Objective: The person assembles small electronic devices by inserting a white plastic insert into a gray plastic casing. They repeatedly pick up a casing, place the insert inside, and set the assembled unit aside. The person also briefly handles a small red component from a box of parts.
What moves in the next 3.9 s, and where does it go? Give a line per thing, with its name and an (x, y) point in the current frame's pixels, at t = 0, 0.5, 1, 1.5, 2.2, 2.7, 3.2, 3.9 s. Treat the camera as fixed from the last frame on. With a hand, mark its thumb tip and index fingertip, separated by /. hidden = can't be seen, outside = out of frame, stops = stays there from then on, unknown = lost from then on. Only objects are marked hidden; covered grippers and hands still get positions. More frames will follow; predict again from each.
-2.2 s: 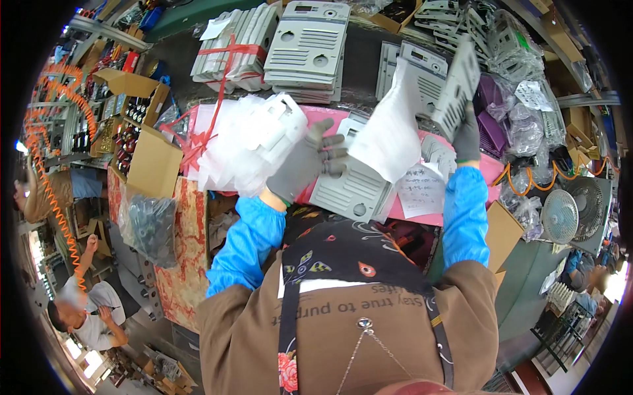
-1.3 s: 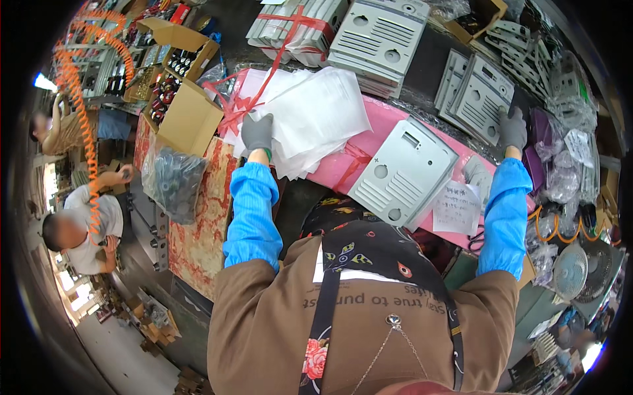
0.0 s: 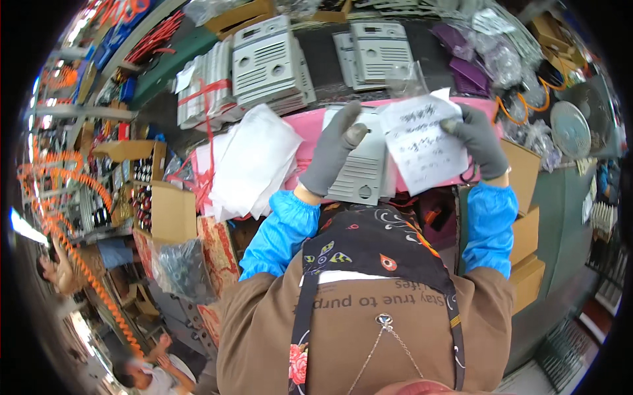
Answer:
handwritten paper note: (425, 141) (269, 178) (280, 179) (260, 180) stops
gray printed label sticker: hidden hidden hidden (456, 130) (476, 123) (350, 168) (340, 171) (350, 143)
white sticker backing paper: hidden hidden hidden hidden (476, 122) (350, 167) (340, 170) (334, 151)
left hand: (364, 128)/(359, 107) (254, 153)/(245, 157) (260, 155)/(259, 147) (229, 144)/(225, 135) (230, 148)/(209, 141) (351, 164)/(343, 155) (337, 163)/(335, 155) (317, 161)/(322, 160)
right hand: (443, 124)/(437, 114) (378, 143)/(373, 133) (443, 160)/(446, 153) (450, 147)/(444, 135) (481, 135)/(481, 116) (360, 167)/(347, 142) (350, 171)/(339, 145) (372, 129)/(361, 133)

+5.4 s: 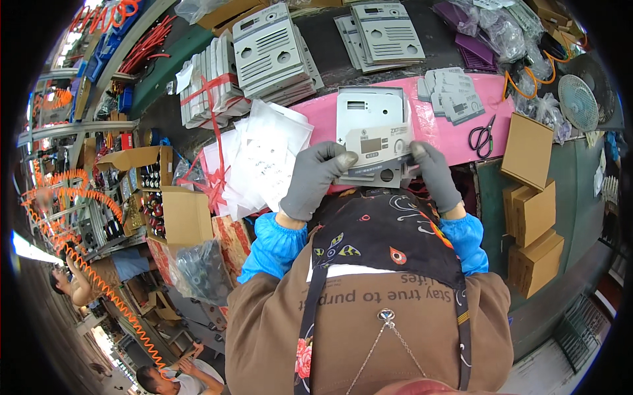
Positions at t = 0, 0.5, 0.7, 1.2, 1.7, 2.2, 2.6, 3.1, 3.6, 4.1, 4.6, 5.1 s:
gray printed label sticker: (379, 144) (368, 109) (369, 111) (370, 113) (369, 114) (370, 113) (369, 113) (370, 107) (376, 105) hidden hidden hidden
gray vented panel: (370, 132) (370, 132) (370, 132) (370, 132) (370, 132) (370, 132) (370, 132) (370, 132) (373, 138) (383, 156) (392, 173) (392, 173)
thin white protective sheet: hidden hidden hidden hidden hidden hidden hidden hidden hidden (412, 124) (380, 127) (261, 147)
gray vented panel without label: hidden hidden hidden hidden hidden hidden hidden hidden hidden (432, 166) (381, 132) (381, 135)
left hand: (352, 156)/(352, 161) (337, 110)/(337, 115) (337, 111)/(338, 116) (339, 112)/(339, 117) (338, 113)/(337, 119) (338, 113)/(338, 118) (338, 114)/(335, 119) (339, 109)/(313, 116) (357, 111)/(356, 114) (370, 158)/(387, 145) (364, 140)/(349, 120) (248, 163)/(229, 155)
right hand: (413, 146)/(409, 148) (401, 122)/(404, 124) (399, 122)/(404, 127) (400, 124)/(404, 130) (400, 124)/(404, 131) (400, 123)/(405, 131) (400, 123)/(405, 130) (401, 118)/(409, 121) (404, 124)/(410, 138) (434, 132)/(429, 105) (404, 131)/(404, 109) (397, 134)/(408, 104)

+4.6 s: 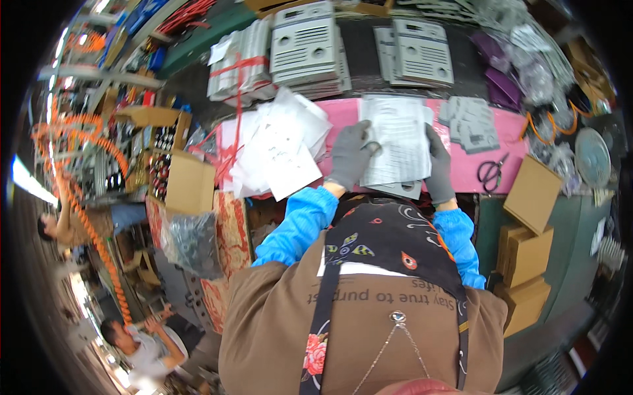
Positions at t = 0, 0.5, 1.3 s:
thin white protective sheet: (396, 138) (279, 132) (295, 130)
left hand: (378, 148)/(368, 126) (262, 145)/(246, 133) (343, 127)/(329, 100)
right hand: (417, 148)/(423, 128) (411, 149)/(427, 124) (471, 158)/(466, 153)

